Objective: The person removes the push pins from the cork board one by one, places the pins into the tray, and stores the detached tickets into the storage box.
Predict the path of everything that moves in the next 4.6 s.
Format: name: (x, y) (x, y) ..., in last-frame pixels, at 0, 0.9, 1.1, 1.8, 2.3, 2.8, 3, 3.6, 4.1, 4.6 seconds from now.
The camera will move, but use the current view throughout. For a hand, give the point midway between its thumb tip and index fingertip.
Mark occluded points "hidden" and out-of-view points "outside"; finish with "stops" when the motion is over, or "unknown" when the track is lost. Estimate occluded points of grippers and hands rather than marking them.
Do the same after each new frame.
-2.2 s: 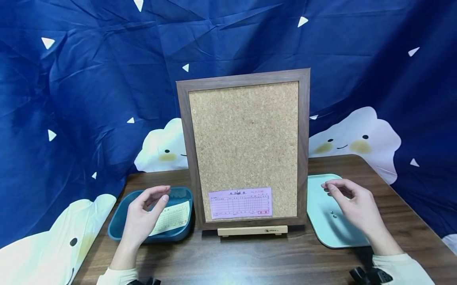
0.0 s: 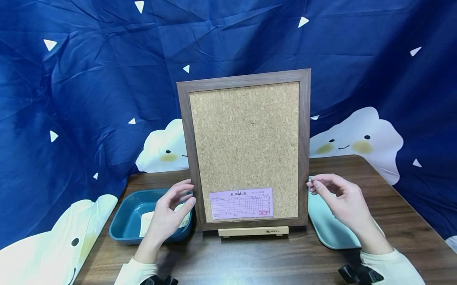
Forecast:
left hand: (199, 193) (207, 195) (209, 195) (214, 196) (216, 198) (218, 203) (219, 205) (222, 203) stops
right hand: (318, 182) (303, 182) (298, 184) (286, 185) (278, 190) (271, 193) (268, 195) (257, 198) (251, 197) (247, 197)

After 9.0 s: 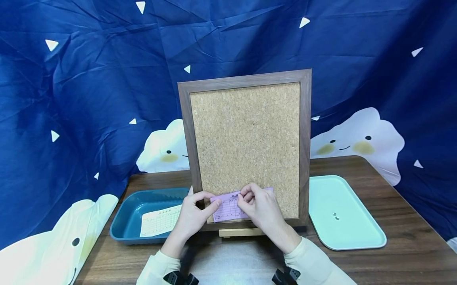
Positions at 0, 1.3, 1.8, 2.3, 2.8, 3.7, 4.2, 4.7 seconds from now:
pink paper ticket: (239, 206) (239, 205) (240, 205) (240, 205) (239, 204) (232, 203) (225, 207) (219, 205)
small metal push pin: (239, 193) (241, 196) (240, 197) (241, 197) (244, 196) (252, 196) (259, 195) (265, 194)
left hand: (225, 201) (225, 201) (225, 202) (225, 201) (222, 202) (214, 202) (208, 201) (203, 201)
right hand: (246, 198) (248, 200) (248, 200) (249, 200) (252, 200) (261, 198) (267, 196) (272, 195)

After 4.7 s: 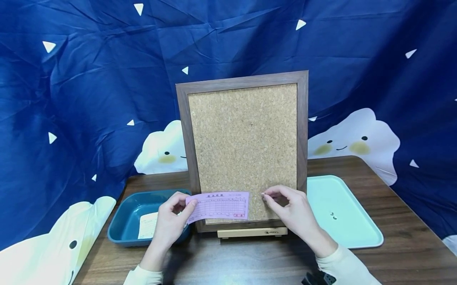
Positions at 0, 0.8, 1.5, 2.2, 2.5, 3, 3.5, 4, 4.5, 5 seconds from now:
pink paper ticket: (218, 206) (210, 204) (204, 202) (197, 203) (192, 203) (185, 204) (177, 205) (169, 207) (161, 208) (156, 211)
small metal push pin: (263, 194) (274, 193) (287, 192) (299, 190) (305, 189) (314, 188) (323, 188) (328, 188) (331, 190) (333, 192)
left hand: (201, 202) (192, 200) (185, 199) (177, 198) (172, 199) (164, 199) (155, 201) (147, 204) (140, 205) (136, 207)
right hand: (270, 195) (281, 194) (294, 194) (307, 192) (313, 192) (321, 190) (330, 190) (335, 189) (337, 189) (340, 192)

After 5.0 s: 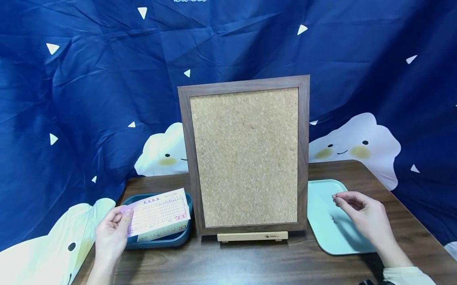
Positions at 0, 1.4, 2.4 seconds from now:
small metal push pin: (334, 196) (334, 205) (337, 213)
right hand: (341, 196) (341, 207) (343, 213)

